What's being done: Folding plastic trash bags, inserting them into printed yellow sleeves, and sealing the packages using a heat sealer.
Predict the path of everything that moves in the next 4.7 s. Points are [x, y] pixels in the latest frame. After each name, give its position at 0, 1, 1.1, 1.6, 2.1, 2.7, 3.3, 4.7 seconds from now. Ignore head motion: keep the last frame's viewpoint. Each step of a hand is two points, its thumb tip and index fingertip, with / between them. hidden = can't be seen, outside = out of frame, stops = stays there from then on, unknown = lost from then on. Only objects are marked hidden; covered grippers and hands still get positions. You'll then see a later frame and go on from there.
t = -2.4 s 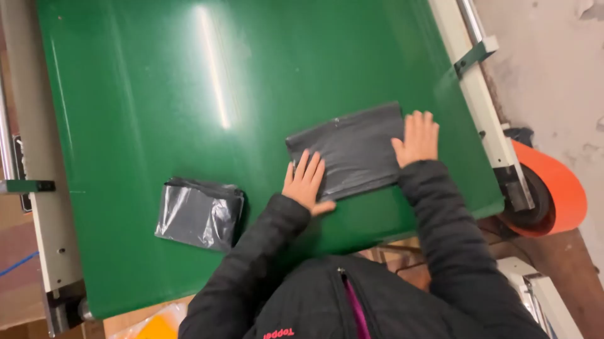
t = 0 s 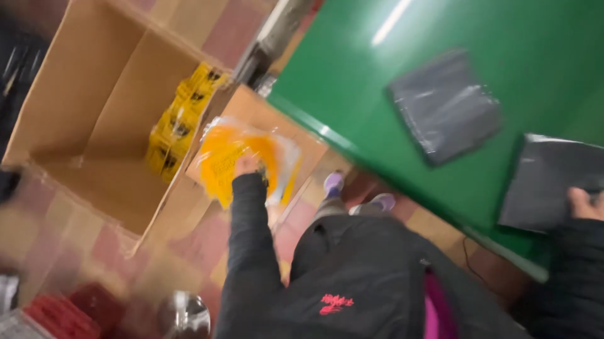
folded black trash bags: hidden [540, 249] [529, 239] [550, 229] [522, 228] hidden hidden hidden
folded black trash bags: [445, 107] [445, 107] [445, 107] [445, 107] [445, 107] [445, 107] [453, 130] [480, 210]
yellow printed sleeve: [236, 162] [597, 140] outside [598, 145] [551, 166] [594, 187] [588, 185] [588, 185]
yellow printed sleeve: hidden [245, 158] [245, 158] [245, 158] [245, 158] [245, 158] [245, 158] [438, 79]
left hand: [262, 156]/[262, 158] [595, 204]/[594, 191] [603, 217]/outside [591, 209]/[602, 195] [506, 187]/[506, 183] [560, 146]/[563, 135] [416, 102]/[414, 95] [450, 141]/[451, 127]

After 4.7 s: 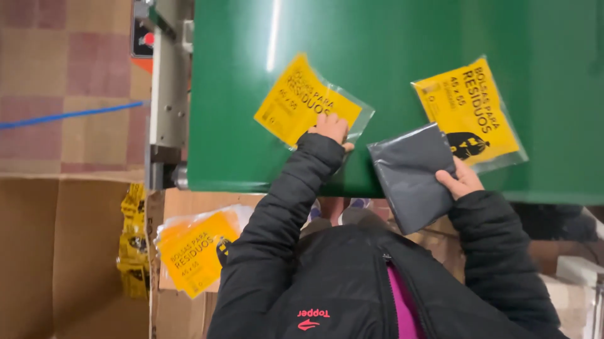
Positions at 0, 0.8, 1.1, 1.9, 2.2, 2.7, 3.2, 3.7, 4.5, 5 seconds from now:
folded black trash bags: [413, 177] [348, 180] [351, 176] [366, 164] hidden hidden hidden hidden hidden hidden
yellow printed sleeve: [468, 115] [468, 115] [468, 115] [468, 115] [468, 115] hidden hidden hidden hidden outside
yellow printed sleeve: [310, 105] [315, 96] [326, 95] [374, 128] [497, 66] [486, 112] [479, 116] outside outside [524, 338]
left hand: [353, 142]/[347, 130] [358, 127]/[355, 123] [351, 141]/[344, 136] [341, 162]/[338, 157] [417, 102]/[418, 89] [501, 125]/[496, 91] [502, 139]/[493, 93] [575, 183]/outside outside/[549, 336] [547, 304]/[536, 299]
right hand: [435, 171]/[433, 154] [361, 165]/[364, 146] [367, 143]/[372, 134] [414, 141]/[414, 147] [534, 65]/[532, 74] [506, 143]/[509, 145] [494, 146]/[495, 147] outside outside outside

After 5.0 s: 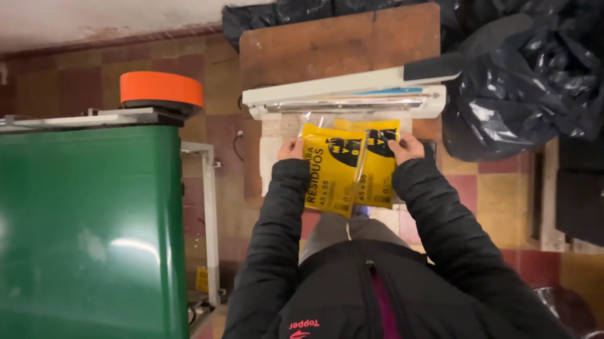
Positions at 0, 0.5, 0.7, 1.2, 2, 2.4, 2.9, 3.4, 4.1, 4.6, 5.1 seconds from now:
yellow printed sleeve: [377, 164] [391, 149] [392, 147] [391, 147] [379, 137] stops
yellow printed sleeve: [331, 168] [320, 149] [323, 151] [314, 143] [315, 140] [309, 131] [309, 135] [310, 132] stops
white heat sealer arm: [354, 84] [354, 84] [354, 84] [354, 84] [354, 84] [355, 83] [351, 96] [349, 93] stops
left hand: [302, 139]/[303, 142] [290, 117]/[287, 123] [293, 117]/[289, 122] [282, 110]/[280, 116] [281, 107]/[277, 111] [362, 146]/[355, 122] [339, 140]/[328, 117] [340, 144]/[326, 120] [351, 169]/[330, 150] [351, 176]/[331, 158] [326, 144]/[307, 135]
right hand: [390, 142]/[392, 139] [418, 124]/[421, 121] [419, 119]/[422, 117] [415, 118]/[419, 113] [406, 102]/[413, 103] [367, 74]/[379, 65] [368, 87]/[381, 82] stops

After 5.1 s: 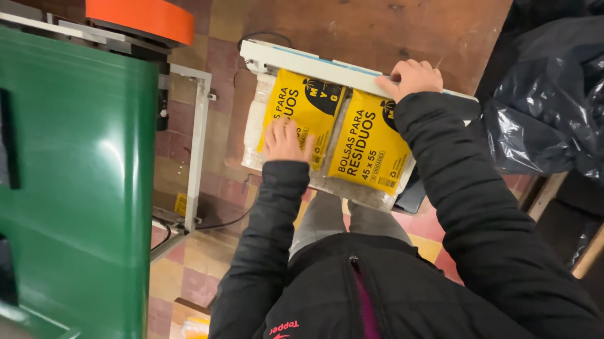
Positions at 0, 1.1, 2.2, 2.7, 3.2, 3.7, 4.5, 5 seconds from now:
yellow printed sleeve: [371, 143] [380, 129] [222, 327] outside outside outside hidden hidden
yellow printed sleeve: [302, 119] [312, 116] [186, 336] outside outside hidden hidden hidden
white heat sealer arm: [359, 79] [396, 61] hidden hidden hidden hidden hidden hidden
glossy black trash bags: [6, 271] [6, 271] [6, 271] [6, 271] [6, 271] [6, 271] [6, 271] outside
left hand: [312, 138]/[293, 123] [302, 120]/[294, 109] outside outside outside outside outside [84, 293]/[69, 295]
right hand: [379, 81]/[394, 81] [402, 130]/[416, 126] [211, 326]/[202, 324] outside outside outside [143, 281]/[143, 280] [90, 263]/[101, 254]

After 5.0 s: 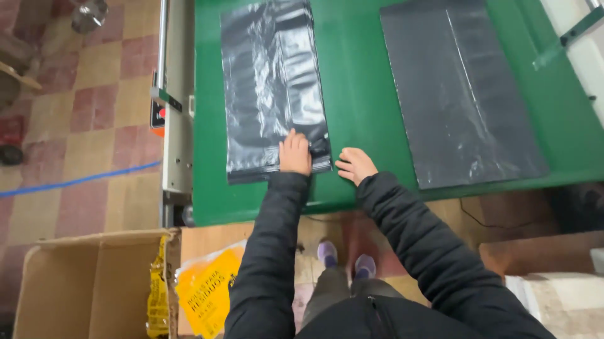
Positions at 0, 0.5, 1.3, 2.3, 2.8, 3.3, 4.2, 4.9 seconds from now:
glossy black trash bags: [275, 90] [275, 96] [308, 108] [310, 131] [313, 134] [316, 129] [316, 145] [316, 145]
matte black trash bags: [461, 92] [461, 92] [461, 92] [461, 92] [461, 92] [461, 92] [449, 107] [459, 108]
left hand: [307, 152]/[306, 140] [299, 173]/[295, 163] [272, 118]/[267, 118] [251, 125]/[247, 124] [307, 136]/[297, 111] [295, 177]/[295, 173] [421, 201]/[429, 168] [437, 181]/[438, 174]
right hand: [347, 151]/[343, 150] [312, 142]/[320, 150] [336, 63]/[360, 53] [370, 123]/[354, 119] [297, 128]/[302, 103] [308, 181]/[302, 155] [518, 166]/[558, 165] [554, 162]/[543, 153]

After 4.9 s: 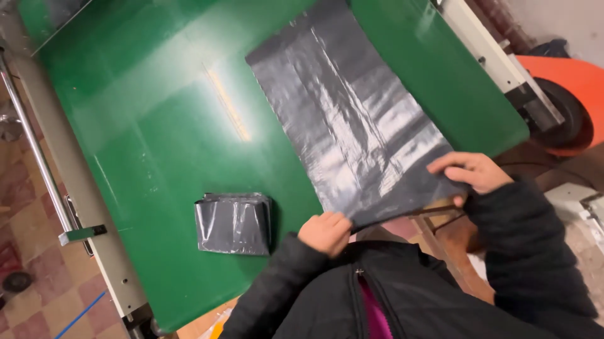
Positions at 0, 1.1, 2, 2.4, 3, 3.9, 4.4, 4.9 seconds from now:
matte black trash bags: [351, 122] [334, 113] [351, 132] [352, 144] [381, 158] hidden hidden [373, 125]
left hand: [345, 228]/[343, 221] [292, 141]/[285, 133] [347, 130]/[337, 106] [346, 195]/[328, 157] [358, 151]/[361, 166] [268, 277]/[269, 284] [239, 313]/[237, 319] outside
right hand: [450, 166]/[439, 156] [335, 32]/[347, 12] [351, 109]/[335, 102] [377, 132]/[380, 100] [394, 196]/[384, 188] unknown

